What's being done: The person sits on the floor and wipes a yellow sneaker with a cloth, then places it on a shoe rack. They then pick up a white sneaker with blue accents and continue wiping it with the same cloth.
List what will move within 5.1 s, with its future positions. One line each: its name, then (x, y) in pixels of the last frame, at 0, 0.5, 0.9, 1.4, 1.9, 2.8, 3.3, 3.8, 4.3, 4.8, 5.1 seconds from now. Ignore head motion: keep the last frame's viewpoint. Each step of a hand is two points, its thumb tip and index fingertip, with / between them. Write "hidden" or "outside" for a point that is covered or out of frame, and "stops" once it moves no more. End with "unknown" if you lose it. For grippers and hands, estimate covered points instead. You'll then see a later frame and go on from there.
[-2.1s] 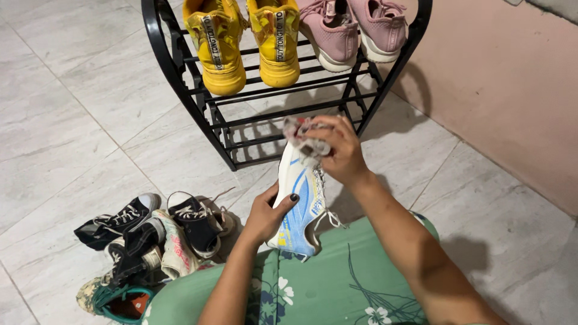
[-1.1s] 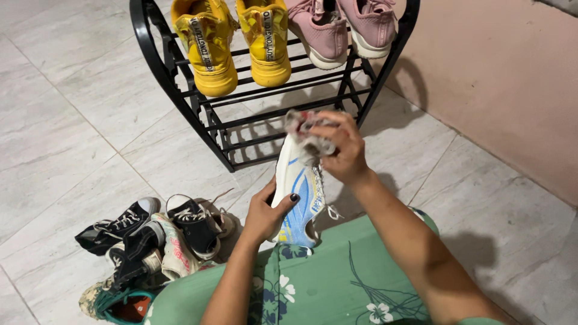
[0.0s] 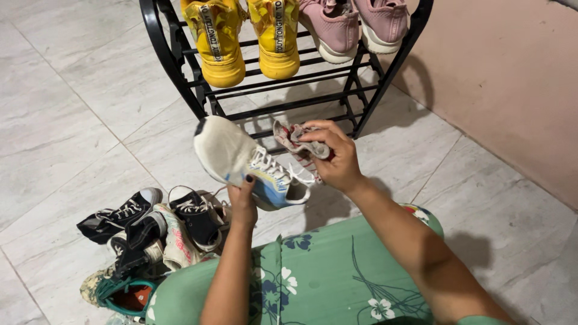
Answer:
white sneaker with blue accents: (248, 166) (255, 170) (228, 160) (252, 160) (275, 153) (264, 145) (272, 144) (279, 151) (281, 153) (293, 161) (290, 160)
grey and red cloth: (299, 144) (284, 162) (302, 149) (296, 150) (323, 125) (327, 131) (282, 167) (314, 127) (305, 161) (317, 142) (326, 141)
left hand: (249, 176)/(247, 160) (261, 180)/(251, 161) (225, 170)/(228, 154) (252, 176)/(251, 158) (222, 160)/(247, 150) (229, 172)/(243, 153) (251, 176)/(256, 150) (252, 183)/(255, 153) (271, 184)/(267, 157) (278, 190)/(277, 161) (275, 187)/(273, 159)
right hand: (309, 150)/(304, 138) (289, 172)/(278, 155) (310, 165)/(297, 144) (296, 171)/(285, 150) (316, 142)/(303, 135) (324, 132)/(316, 119) (274, 186)/(276, 160) (314, 138)/(304, 120) (304, 176)/(288, 144) (317, 147)/(309, 135) (322, 140)/(317, 132)

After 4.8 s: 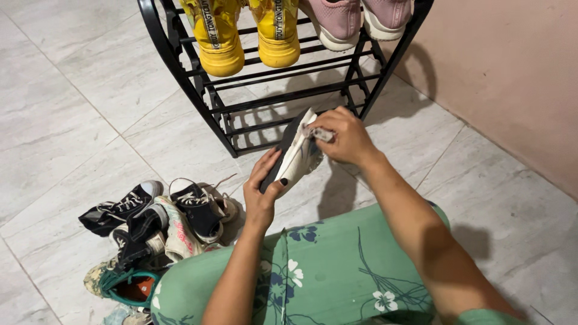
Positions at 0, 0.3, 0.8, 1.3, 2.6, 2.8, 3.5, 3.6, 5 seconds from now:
white sneaker with blue accents: (294, 153) (292, 153) (291, 168) (300, 160) (271, 145) (258, 148) (243, 151) (250, 155) (214, 158)
grey and red cloth: (319, 135) (328, 133) (297, 150) (344, 124) (301, 140) (303, 151) (321, 130) (304, 142) (288, 156)
left hand: (280, 183)/(279, 154) (277, 181)/(275, 152) (274, 185)/(279, 159) (255, 191)/(270, 156) (254, 157)/(278, 140) (238, 159)/(261, 138) (220, 160)/(239, 136) (226, 160)/(246, 139) (214, 170)/(208, 171)
right hand: (319, 139)/(311, 127) (324, 132)/(319, 123) (295, 159)/(290, 149) (335, 115)/(332, 107) (306, 159)/(294, 127) (311, 166)/(292, 146) (324, 143)/(327, 120) (303, 165)/(305, 146) (308, 177)/(280, 169)

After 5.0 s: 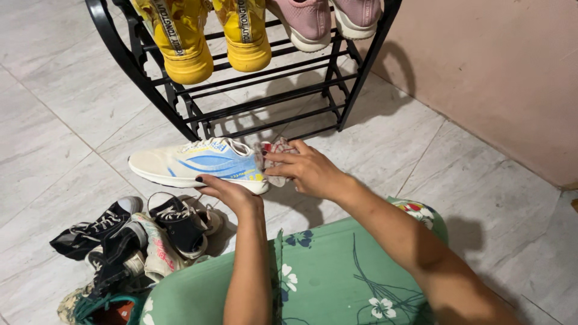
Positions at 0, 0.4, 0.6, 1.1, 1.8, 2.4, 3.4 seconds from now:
white sneaker with blue accents: (201, 165) (207, 156) (210, 157) (193, 162) (239, 147) (209, 157) (217, 152)
grey and red cloth: (276, 160) (288, 164) (279, 175) (281, 167) (275, 159) (288, 174) (267, 172)
left hand: (200, 178)/(195, 178) (225, 171)/(202, 175) (230, 173)/(209, 171) (201, 179)/(196, 185) (257, 171)/(228, 162) (211, 175)/(198, 174) (222, 178)/(210, 168)
right hand: (297, 180)/(268, 174) (300, 172)/(274, 137) (290, 186)/(262, 152) (293, 177)/(273, 161) (284, 167)/(268, 147) (307, 183)/(285, 170) (285, 182)/(262, 176)

